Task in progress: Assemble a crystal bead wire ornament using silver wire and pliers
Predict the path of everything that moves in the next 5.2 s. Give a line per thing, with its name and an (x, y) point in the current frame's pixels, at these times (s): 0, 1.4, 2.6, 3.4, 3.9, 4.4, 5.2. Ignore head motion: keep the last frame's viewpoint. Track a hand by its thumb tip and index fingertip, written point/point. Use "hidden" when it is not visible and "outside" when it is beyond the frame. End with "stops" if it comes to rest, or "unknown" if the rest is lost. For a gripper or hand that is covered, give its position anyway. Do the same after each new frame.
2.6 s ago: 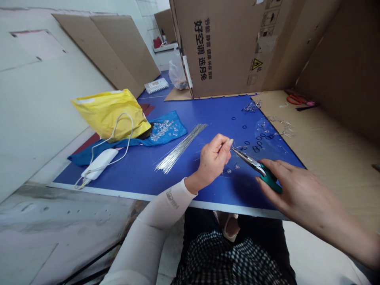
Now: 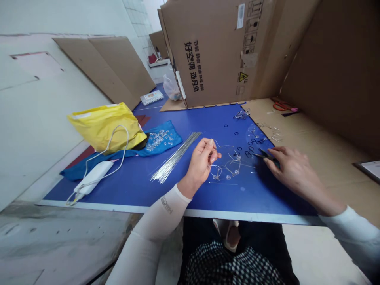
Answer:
silver wire ornament with crystal beads: (226, 162) (229, 163) (231, 165) (231, 172) stops
left hand: (215, 138)/(213, 149) (226, 149)/(228, 152) (230, 153)/(234, 152) (232, 153)/(233, 157) (232, 155)/(234, 159) stops
right hand: (264, 159)/(264, 155) (237, 154)/(236, 155) (240, 156)/(239, 161) (239, 160)/(239, 165) (240, 161)/(243, 166) stops

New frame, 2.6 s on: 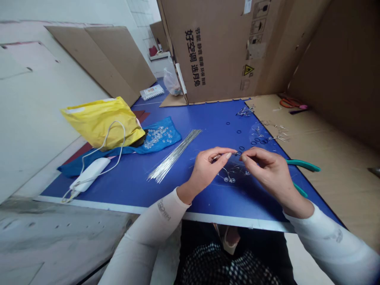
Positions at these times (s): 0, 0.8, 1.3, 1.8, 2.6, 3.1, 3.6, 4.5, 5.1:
silver wire ornament with crystal beads: (232, 167) (232, 175) (233, 176) (232, 176) (233, 176) (232, 175) (233, 171) (230, 177) (228, 175)
left hand: (231, 154)/(236, 153) (233, 155)/(235, 159) (233, 156)/(235, 161) (234, 155)/(235, 158) (235, 158)/(237, 159) (235, 157)/(237, 158) (234, 156)/(234, 158) (236, 157)/(234, 163) (234, 155)/(232, 161)
right hand: (243, 158)/(241, 163) (240, 163)/(241, 167) (242, 163)/(246, 169) (242, 163)/(246, 169) (241, 164)/(246, 172) (242, 164)/(247, 171) (244, 157)/(244, 163) (240, 164)/(238, 163) (242, 159)/(238, 159)

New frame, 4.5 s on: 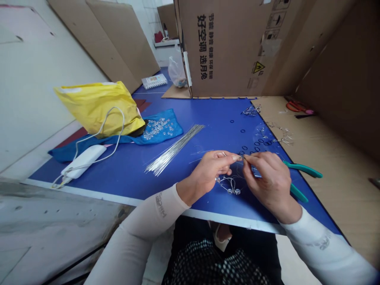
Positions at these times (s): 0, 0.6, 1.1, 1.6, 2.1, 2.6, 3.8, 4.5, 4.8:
silver wire ornament with crystal beads: (233, 176) (231, 174) (232, 173) (234, 170) (237, 167) (240, 166) (236, 169) (234, 178) (234, 178)

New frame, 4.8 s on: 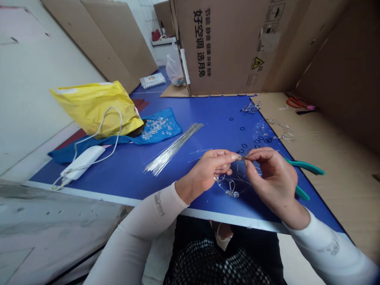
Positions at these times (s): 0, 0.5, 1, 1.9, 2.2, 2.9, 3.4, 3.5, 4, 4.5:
silver wire ornament with crystal beads: (233, 177) (231, 171) (230, 167) (231, 171) (232, 169) (229, 181) (243, 223) (249, 221) (260, 166) (242, 148)
left hand: (239, 155)/(238, 162) (234, 147)/(235, 151) (232, 146)/(233, 150) (237, 152)/(234, 156) (236, 150)/(235, 152) (234, 154)/(232, 158) (259, 185)/(261, 192) (259, 182)/(263, 188) (247, 136)/(258, 138) (243, 118)/(247, 122)
right hand: (246, 163)/(249, 162) (248, 153)/(243, 151) (246, 155)/(243, 157) (242, 163)/(245, 161) (244, 160)/(244, 158) (255, 167)/(257, 167) (288, 191)/(282, 191) (299, 188)/(284, 186) (300, 138)/(287, 136) (269, 127)/(260, 125)

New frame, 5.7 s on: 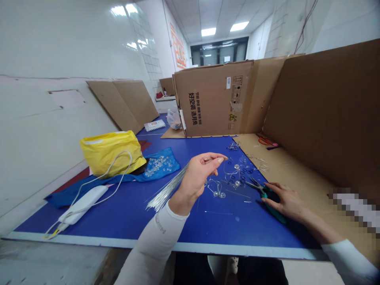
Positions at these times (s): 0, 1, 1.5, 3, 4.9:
green-handled needle-nose pliers: (266, 194) (277, 180) (261, 176) (260, 176) hidden
left hand: (226, 158)/(226, 158) (230, 160)/(231, 160) (229, 162)/(229, 161) (226, 162)/(228, 162) (222, 165)/(227, 167)
right hand: (263, 196)/(262, 184) (273, 187)/(268, 178) (252, 178)/(251, 169) (258, 183)/(258, 175) unknown

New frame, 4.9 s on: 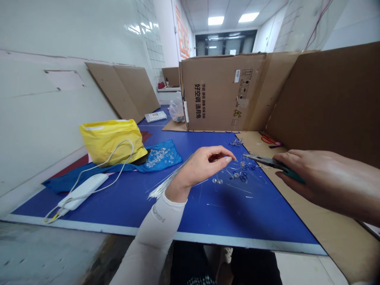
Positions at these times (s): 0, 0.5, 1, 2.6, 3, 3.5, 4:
green-handled needle-nose pliers: hidden hidden (272, 167) (272, 168) (267, 180) (282, 184) (282, 184)
silver wire ornament with crystal beads: (233, 171) (231, 171) (230, 175) (223, 177) (229, 180) (232, 178) (233, 176)
left hand: (231, 159)/(235, 161) (229, 162)/(231, 164) (237, 167)/(236, 166) (234, 168)/(235, 169) (240, 168)/(240, 167) (239, 165)/(241, 164) (238, 161)/(240, 161)

